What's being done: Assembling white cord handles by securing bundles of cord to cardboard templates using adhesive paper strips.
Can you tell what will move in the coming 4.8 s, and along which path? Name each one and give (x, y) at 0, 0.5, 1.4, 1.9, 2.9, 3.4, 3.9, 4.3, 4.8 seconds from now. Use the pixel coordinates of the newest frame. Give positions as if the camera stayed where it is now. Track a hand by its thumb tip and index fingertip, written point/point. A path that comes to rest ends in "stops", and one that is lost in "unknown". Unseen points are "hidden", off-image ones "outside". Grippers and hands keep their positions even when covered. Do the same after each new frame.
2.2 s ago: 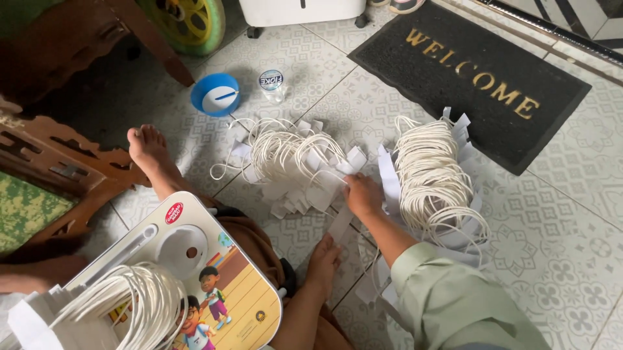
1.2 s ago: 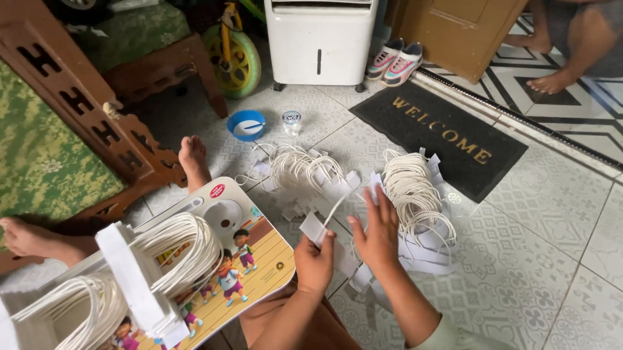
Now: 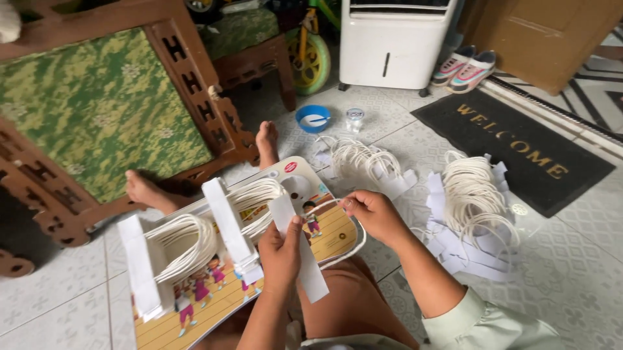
white cord handle with paper strip: (313, 243) (242, 259) (207, 266) (212, 249) (217, 240) (220, 241) (212, 242) (205, 248) (214, 251)
left hand: (297, 220)/(303, 223) (219, 233)/(226, 239) (180, 242)/(187, 249) (193, 249)/(206, 256) (205, 245)/(214, 256) (210, 244)/(221, 254) (201, 247)/(209, 258) (187, 250)/(200, 260) (204, 247)/(206, 252)
right hand: (346, 205)/(340, 206) (285, 202)/(283, 218) (265, 208)/(265, 232) (266, 196)/(262, 217) (288, 202)/(271, 240) (301, 213)/(259, 255) (291, 200)/(255, 226) (267, 205)/(258, 228) (227, 226)/(227, 222)

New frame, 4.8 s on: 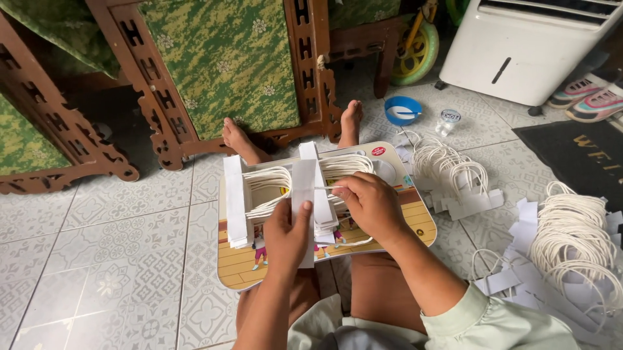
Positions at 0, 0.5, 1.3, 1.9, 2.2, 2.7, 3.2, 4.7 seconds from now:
white cord handle with paper strip: (313, 210) (306, 226) (302, 225) (304, 202) (302, 202) (327, 206) (331, 203) (241, 199)
left hand: (306, 203)/(303, 209) (288, 197)/(294, 210) (279, 198)/(282, 210) (286, 202)/(295, 213) (287, 203)/(293, 219) (327, 215)/(315, 229) (334, 237)/(317, 243) (222, 215)/(215, 215)
right hand: (333, 190)/(333, 187) (332, 200)/(328, 199) (350, 203)/(349, 208) (365, 181)/(353, 186) (365, 181)/(357, 195) (323, 174)/(321, 173) (333, 151)/(331, 165) (226, 161)/(230, 159)

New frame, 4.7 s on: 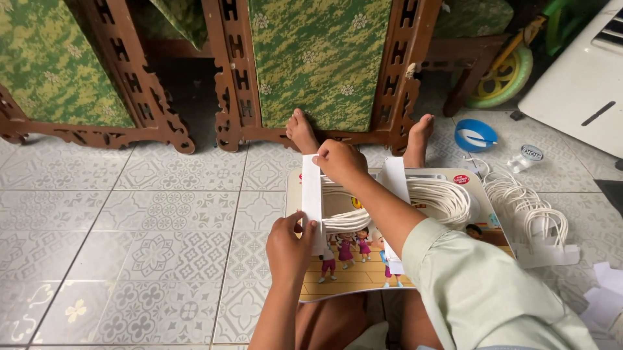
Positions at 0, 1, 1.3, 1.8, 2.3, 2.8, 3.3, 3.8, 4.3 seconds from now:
white cord handle with paper strip: (546, 246) (546, 246) (546, 246) (546, 246) (546, 246) (546, 246) (540, 254) (529, 267) (564, 261)
left hand: (313, 221)/(301, 217) (318, 226)/(300, 215) (313, 221)/(303, 212) (350, 220)/(349, 207) outside (576, 300)/(557, 287) (563, 284)/(543, 264) (571, 282)/(547, 266) (609, 266)/(599, 259)
right hand: (319, 162)/(321, 160) (335, 157)/(332, 152) (347, 171)/(345, 165) (383, 204)/(378, 193) outside/(621, 275) (602, 277)/(596, 273) (603, 253)/(607, 248) (587, 265)/(585, 264) outside

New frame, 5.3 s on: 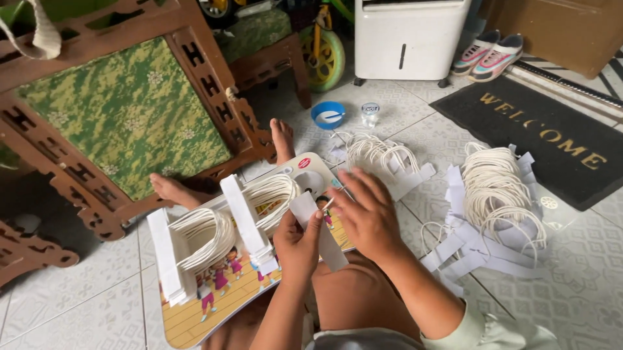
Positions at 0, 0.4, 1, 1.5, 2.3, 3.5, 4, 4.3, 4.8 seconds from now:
white cord handle with paper strip: (323, 228) (301, 246) (276, 255) (261, 256) (262, 260) (251, 239) stops
left hand: (322, 213)/(311, 209) (287, 223)/(280, 219) (249, 234)/(237, 227) (232, 237)/(214, 227) (231, 237)/(213, 227) (217, 243)/(230, 253) (230, 240)/(239, 248) (212, 244)/(221, 250) (220, 247)/(227, 243)
right hand: (331, 206)/(327, 188) (292, 214)/(289, 209) (272, 219)/(270, 215) (277, 214)/(274, 213) (307, 209)/(298, 225) (316, 215)/(283, 221) (267, 257)/(262, 270) (279, 251)/(268, 255) (280, 245)/(273, 246)

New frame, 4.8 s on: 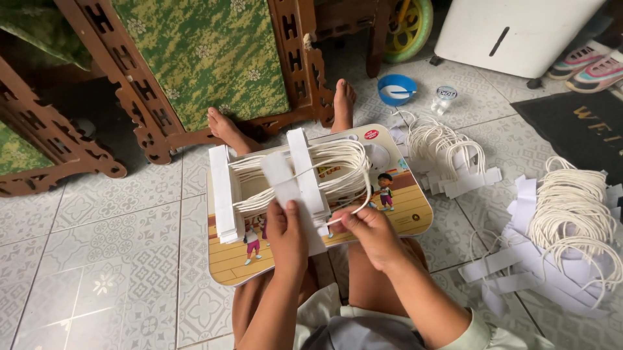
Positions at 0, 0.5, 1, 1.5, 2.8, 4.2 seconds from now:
white cord handle with paper strip: (304, 198) (318, 190) (338, 203) (332, 197) (234, 193) (230, 193)
left hand: (287, 202)/(292, 199) (317, 210)/(309, 205) (339, 231)/(331, 222) (332, 228)/(330, 225) (220, 215)/(212, 212) (230, 209)/(205, 204)
right hand: (344, 214)/(335, 214) (353, 185)/(377, 148) (328, 160)/(331, 157) (318, 145)/(315, 144) (214, 156)/(211, 155) (212, 163)/(207, 151)

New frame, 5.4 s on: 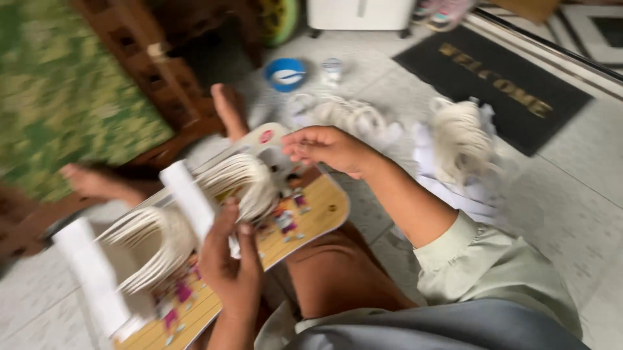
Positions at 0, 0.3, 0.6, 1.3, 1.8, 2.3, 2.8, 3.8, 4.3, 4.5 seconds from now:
white cord handle with paper strip: (375, 141) (375, 141) (375, 141) (372, 151) (378, 153) (376, 175) (336, 180) (284, 195) (251, 217) (244, 239)
left hand: (247, 224)/(236, 211) (397, 205)/(399, 195) (389, 192)/(392, 190) (380, 187)/(382, 186) (391, 185)/(377, 174) (376, 177)/(381, 177) (331, 181)/(338, 184) (277, 208)/(269, 202) (238, 232)/(229, 226) (230, 254)/(223, 249)
right hand: (299, 150)/(285, 144) (409, 149)/(401, 147) (388, 160)/(385, 158) (388, 133)/(392, 135) (400, 129)/(405, 133) (408, 171)/(403, 172) (372, 193)/(366, 190) (339, 186)/(338, 202) (323, 190)/(323, 222) (310, 207)/(315, 239)

